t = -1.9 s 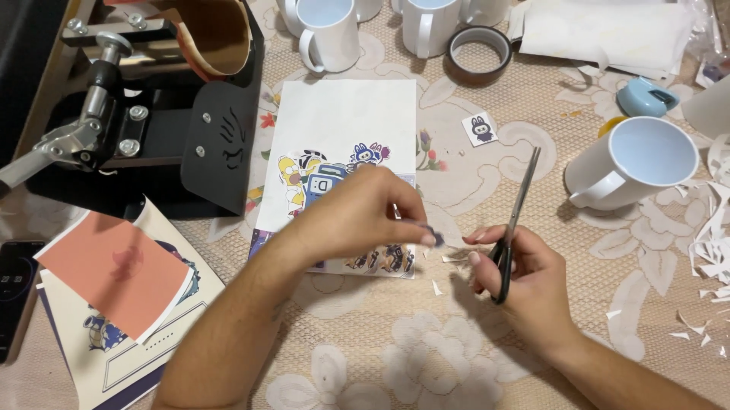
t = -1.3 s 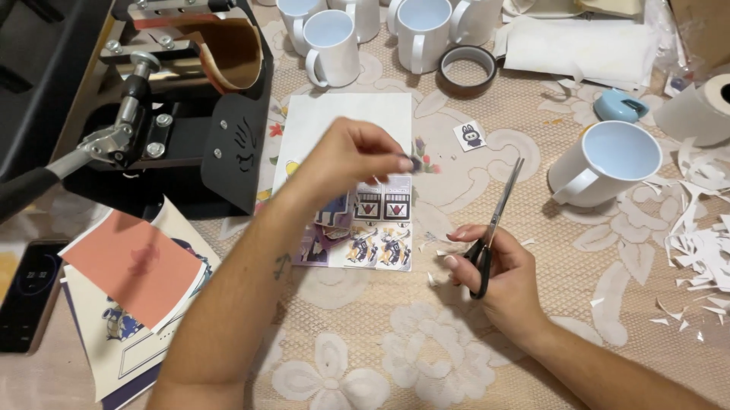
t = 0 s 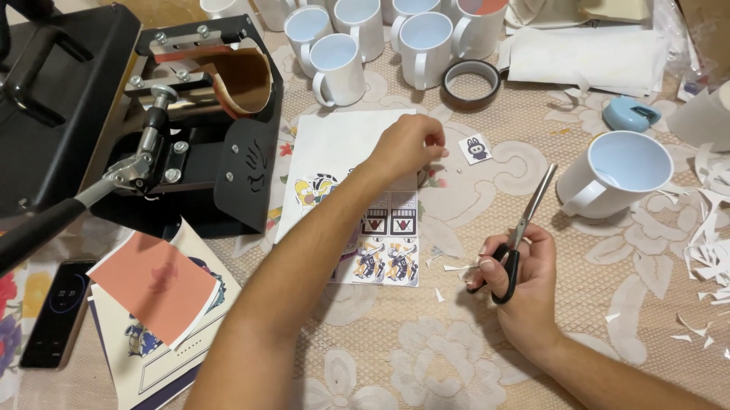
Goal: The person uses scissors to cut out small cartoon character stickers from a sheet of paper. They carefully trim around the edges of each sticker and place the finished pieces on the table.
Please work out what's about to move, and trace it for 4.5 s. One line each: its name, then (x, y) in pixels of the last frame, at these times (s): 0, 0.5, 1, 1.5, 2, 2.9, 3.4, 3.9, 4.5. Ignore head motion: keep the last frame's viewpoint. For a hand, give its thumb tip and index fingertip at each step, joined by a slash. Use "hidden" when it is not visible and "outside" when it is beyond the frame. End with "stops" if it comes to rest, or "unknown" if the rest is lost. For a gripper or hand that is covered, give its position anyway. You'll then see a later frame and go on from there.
black-handled scissors: (519, 236) (513, 240) (495, 244) (498, 257) (506, 265) (503, 260) (501, 260) (497, 262) (497, 268)
purple bunny sticker on white paper square: (476, 148) (485, 137) (463, 182) (475, 211) (481, 218) (479, 213) stops
left hand: (445, 153)/(437, 151) (476, 157)/(473, 131) (469, 188)/(477, 182) (489, 217)/(465, 229) (494, 223)/(459, 238) (490, 218)/(437, 231) (488, 215)/(449, 227) (481, 210)/(456, 222) (484, 212)/(455, 230)
right hand: (485, 260)/(516, 239) (478, 262)/(511, 240) (461, 285)/(465, 255) (461, 295)/(469, 267) (467, 301)/(474, 275) (466, 296)/(475, 273) (465, 293)/(476, 274) (463, 293)/(470, 279) (464, 302)/(470, 282)

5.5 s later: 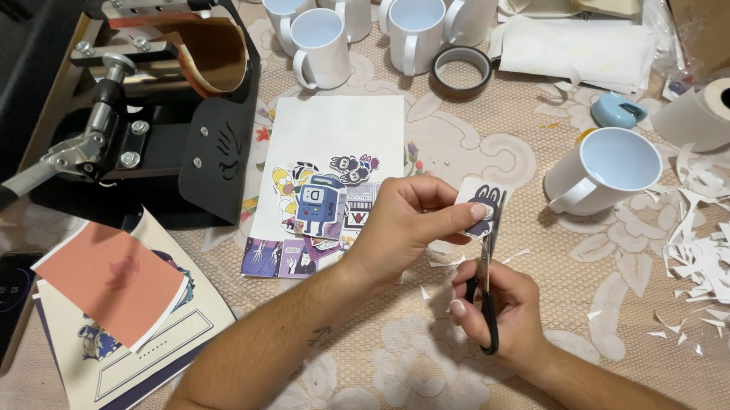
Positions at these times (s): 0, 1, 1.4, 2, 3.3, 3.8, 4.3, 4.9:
purple bunny sticker on white paper square: (480, 210) (486, 221) (486, 222) (488, 219) (478, 210) (480, 224) stops
left hand: (481, 209)/(468, 218) (491, 225)/(455, 237) (492, 229)/(455, 246) (490, 223)/(461, 245) (479, 210)/(467, 214) (484, 225)/(465, 228) (485, 229)/(468, 232) (488, 230)/(473, 233)

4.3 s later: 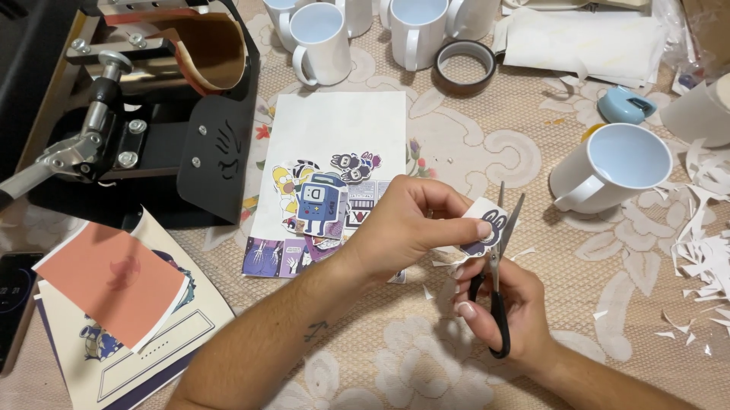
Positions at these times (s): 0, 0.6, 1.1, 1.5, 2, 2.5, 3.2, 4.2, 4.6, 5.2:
purple bunny sticker on white paper square: (485, 228) (488, 229) (489, 230) (489, 232) (484, 227) (479, 219) (468, 209) (461, 200) (475, 194) (489, 216)
left hand: (489, 230)/(472, 233) (493, 231)/(477, 234) (494, 233)/(475, 239) (493, 234)/(466, 242) (488, 229)/(469, 232) (484, 222)/(473, 221) (476, 207)/(466, 209) (469, 198)/(463, 199) (490, 209)/(440, 234) (495, 224)/(468, 242)

